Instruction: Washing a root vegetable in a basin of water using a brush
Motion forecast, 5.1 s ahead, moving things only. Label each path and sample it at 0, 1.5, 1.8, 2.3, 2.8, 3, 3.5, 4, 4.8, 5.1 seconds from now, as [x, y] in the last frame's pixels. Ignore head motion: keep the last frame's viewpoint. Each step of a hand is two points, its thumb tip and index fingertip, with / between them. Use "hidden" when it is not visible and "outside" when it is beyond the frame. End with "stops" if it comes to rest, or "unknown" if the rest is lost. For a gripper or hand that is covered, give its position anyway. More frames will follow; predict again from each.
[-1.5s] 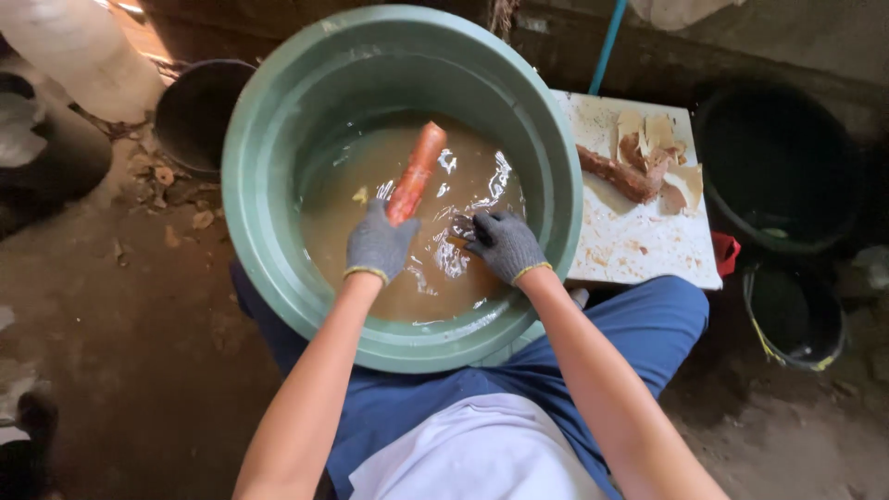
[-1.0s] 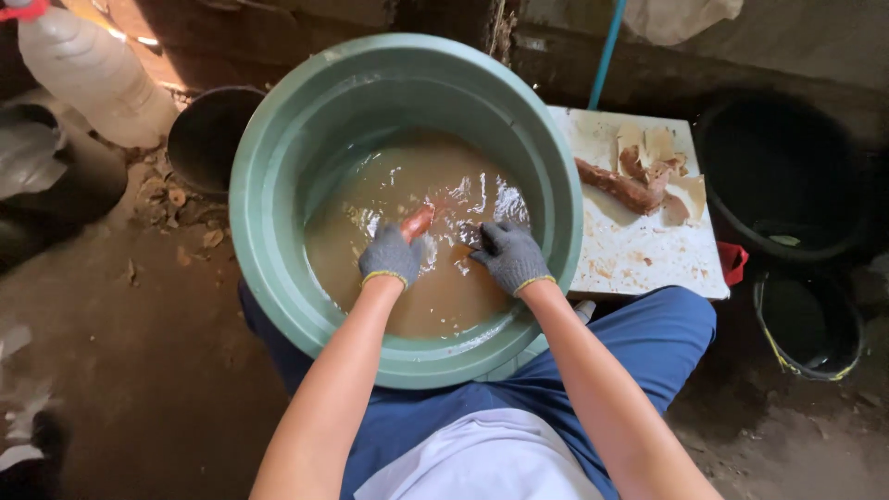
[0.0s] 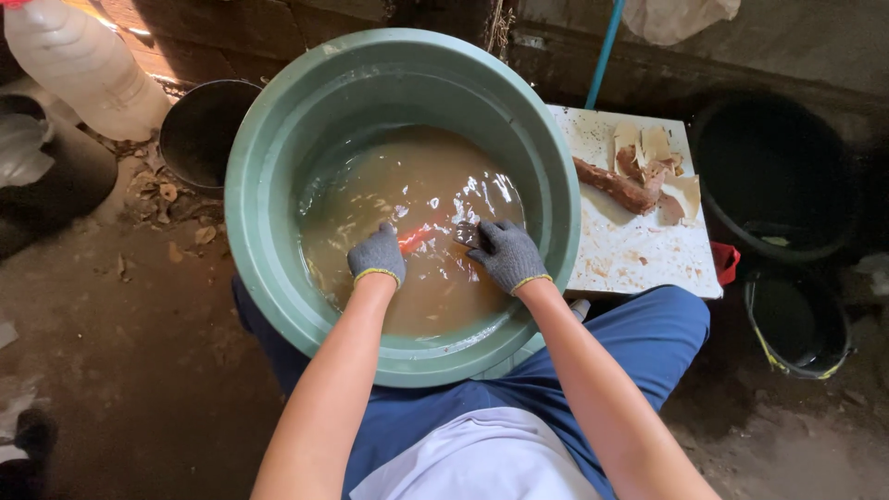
reddish root vegetable: [411, 239] [411, 215] [416, 211] [433, 244] [436, 255] [438, 253] [439, 253] [439, 262] [447, 267] [434, 258]
small scrubbing brush: [468, 239] [465, 235] [488, 214] [508, 196] [456, 238] [478, 221] [454, 246] [451, 256] [483, 228] [439, 268]
left hand: [394, 255]/[383, 230] [397, 250]/[384, 240] [417, 249]/[401, 251] [428, 292]/[407, 279] [431, 288]/[412, 275] [429, 288]/[414, 275] [441, 292]/[419, 281] [444, 298]/[425, 293] [448, 301]/[432, 300] [442, 296]/[425, 295]
right hand: [470, 253]/[476, 227] [465, 253]/[473, 226] [481, 228]/[498, 201] [499, 214]/[521, 192] [458, 262]/[459, 224] [471, 239]/[487, 203] [454, 269]/[462, 230] [447, 281]/[451, 239] [472, 243]/[494, 214] [436, 291]/[443, 253]

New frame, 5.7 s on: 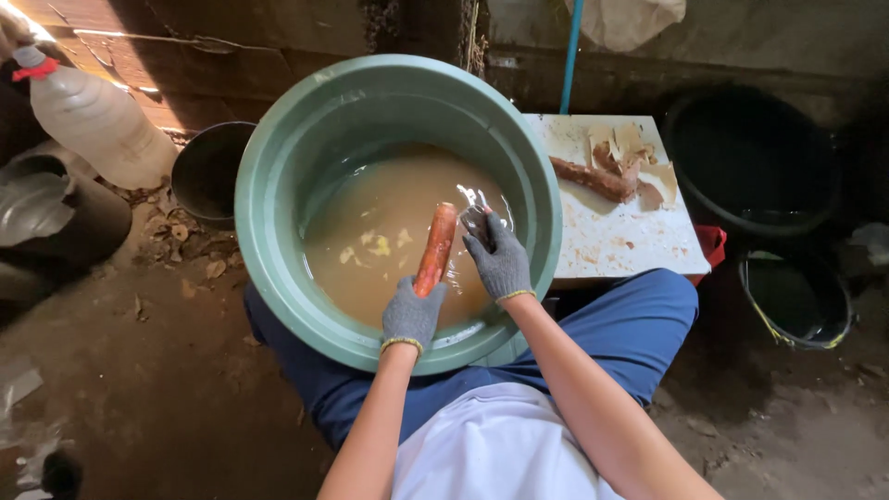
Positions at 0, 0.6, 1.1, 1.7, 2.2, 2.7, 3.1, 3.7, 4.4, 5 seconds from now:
reddish root vegetable: [435, 253] [453, 255] [434, 256] [423, 247] [436, 253] [431, 255] [394, 238] [399, 242] [405, 244] [437, 249]
small scrubbing brush: [475, 222] [497, 214] [457, 227] [433, 253] [460, 219] [447, 235] [457, 225] [448, 244] [442, 248] [464, 219]
left hand: [444, 286]/[423, 285] [457, 292]/[436, 286] [438, 287]/[423, 286] [430, 281]/[417, 274] [448, 290]/[433, 288] [443, 290]/[429, 290] [419, 272]/[411, 275] [420, 272]/[412, 275] [423, 273]/[416, 276] [449, 283]/[431, 279]
right hand: [465, 236]/[486, 205] [489, 221]/[510, 207] [451, 243]/[464, 217] [433, 274]/[439, 239] [454, 238]/[470, 212] [444, 252]/[454, 223] [454, 242]/[467, 215] [446, 259]/[455, 227] [445, 263]/[452, 236] [466, 232]/[472, 216]

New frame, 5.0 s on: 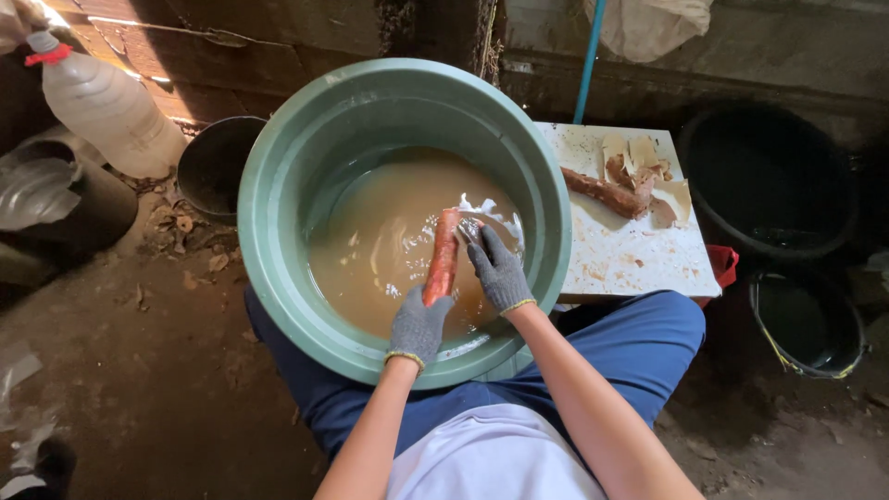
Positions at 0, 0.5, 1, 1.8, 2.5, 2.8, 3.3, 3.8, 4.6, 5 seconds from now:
small scrubbing brush: [471, 232] [467, 239] [473, 231] [452, 279] [480, 230] [452, 273] [460, 255] [469, 243] [454, 267] [470, 243]
left hand: [452, 297]/[434, 291] [454, 308]/[438, 300] [454, 305]/[441, 297] [447, 304]/[434, 294] [452, 305]/[437, 290] [447, 303]/[430, 290] [448, 304]/[432, 289] [451, 307]/[436, 286] [439, 305]/[423, 275] [440, 308]/[424, 270]
right hand: [471, 246]/[479, 228] [469, 256]/[472, 230] [471, 248]/[484, 218] [461, 300]/[459, 266] [475, 249]/[490, 220] [452, 299]/[456, 264] [454, 271]/[468, 246] [461, 261]/[477, 237] [455, 289]/[462, 255] [466, 254]/[479, 234]

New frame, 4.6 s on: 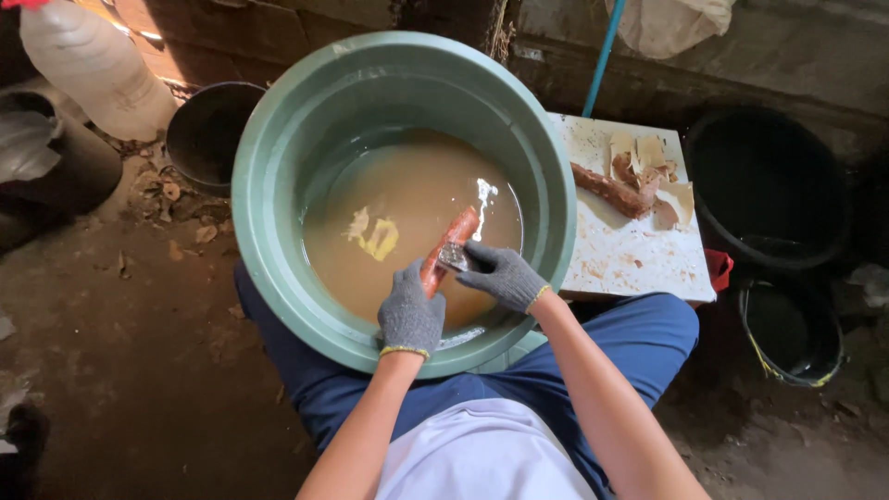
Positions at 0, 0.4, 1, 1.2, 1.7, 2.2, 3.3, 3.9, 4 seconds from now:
reddish root vegetable: [446, 251] [447, 257] [434, 235] [398, 232] [390, 234] [393, 245] [431, 272] [456, 261] [448, 260]
small scrubbing brush: [454, 257] [471, 233] [504, 210] [470, 231] [452, 242] [444, 249] [439, 258] [475, 222] [463, 232]
left hand: [435, 294]/[421, 262] [437, 297]/[423, 258] [435, 280]/[409, 255] [416, 268]/[401, 262] [374, 264]/[402, 271] [411, 263]/[405, 254] [394, 267]/[440, 303] [461, 303]/[437, 262] [455, 301]/[431, 259]
right hand: [454, 279]/[463, 245] [467, 245]/[481, 224] [492, 219]/[513, 208] [461, 243]/[479, 226] [449, 263]/[459, 231] [443, 266]/[461, 246] [447, 272]/[453, 248] [474, 233]/[487, 216] [461, 243]/[473, 223]

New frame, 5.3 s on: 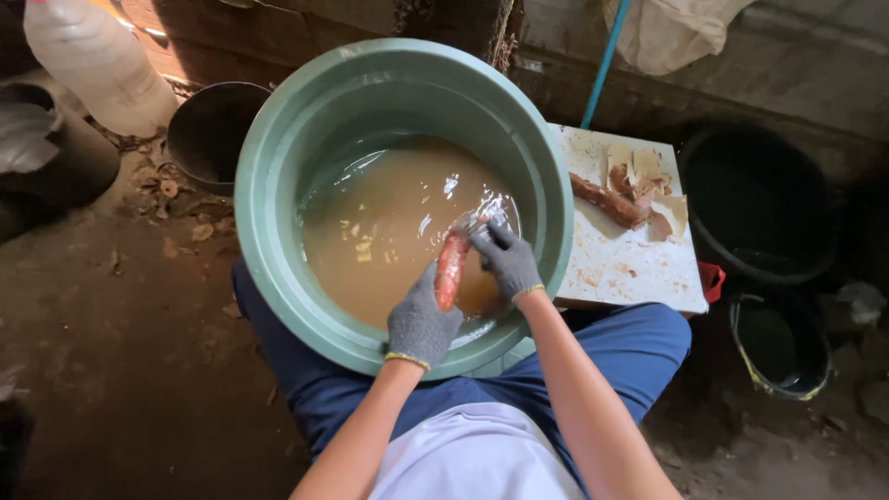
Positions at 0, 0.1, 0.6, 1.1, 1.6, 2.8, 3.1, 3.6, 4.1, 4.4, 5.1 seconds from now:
reddish root vegetable: [451, 264] [455, 264] [464, 263] [455, 260] [447, 258] [447, 262] [439, 262] [433, 267] [415, 218] [427, 209] [416, 222]
small scrubbing brush: [478, 229] [483, 220] [491, 217] [482, 220] [472, 228] [474, 231] [467, 230] [455, 243] [454, 247] [445, 263] [446, 272]
left hand: [450, 311]/[433, 262] [452, 311]/[437, 264] [455, 315]/[445, 263] [452, 311]/[437, 262] [449, 307]/[430, 261] [460, 297]/[439, 270] [448, 291]/[433, 270] [440, 291]/[431, 284] [426, 263]/[410, 242] [422, 242]/[416, 199] [406, 258]/[395, 222]
right hand: [472, 239]/[484, 224] [482, 230]/[494, 217] [486, 229]/[499, 213] [479, 229]/[494, 215] [472, 239]/[483, 220] [472, 237]/[487, 222] [465, 243]/[476, 223] [456, 256]/[470, 235] [444, 263]/[464, 238] [446, 280]/[458, 252] [440, 292]/[450, 262]

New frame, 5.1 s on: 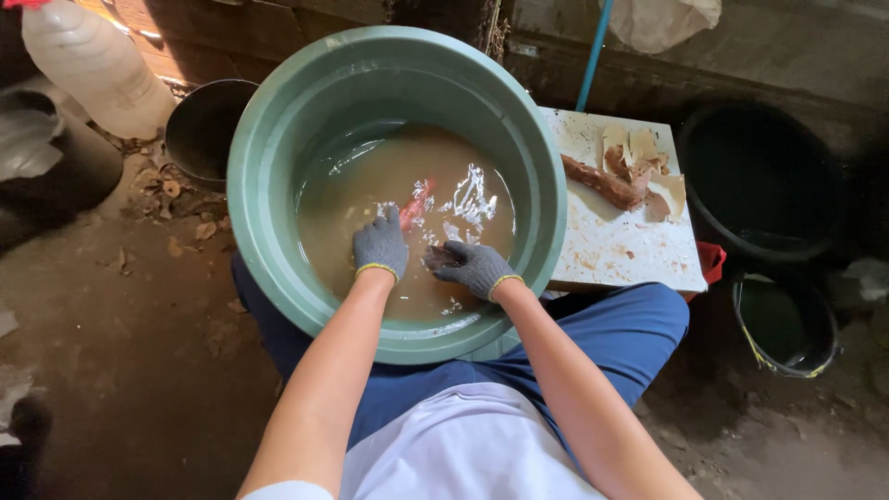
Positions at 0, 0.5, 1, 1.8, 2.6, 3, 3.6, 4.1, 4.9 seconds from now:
reddish root vegetable: [411, 210] [403, 217] [406, 221] [416, 233] [415, 210] [435, 228] [449, 241] [452, 246] [401, 225]
small scrubbing brush: [440, 257] [439, 260] [441, 259] [433, 260] [453, 228] [492, 194] [450, 232] [471, 227] [499, 193]
left hand: [402, 246]/[390, 210] [409, 240]/[382, 229] [392, 243]/[375, 223] [409, 253]/[389, 241] [402, 244]/[387, 241] [442, 274]/[433, 276] [449, 278]/[438, 280] [448, 277]/[437, 279] [412, 257]/[416, 264]
right hand: [434, 276]/[444, 247] [435, 277]/[446, 248] [434, 277]/[444, 247] [433, 276]/[443, 247] [444, 244]/[461, 221] [488, 208]/[501, 200] [455, 242]/[463, 222] [474, 231]/[484, 216] [511, 199]/[514, 197]

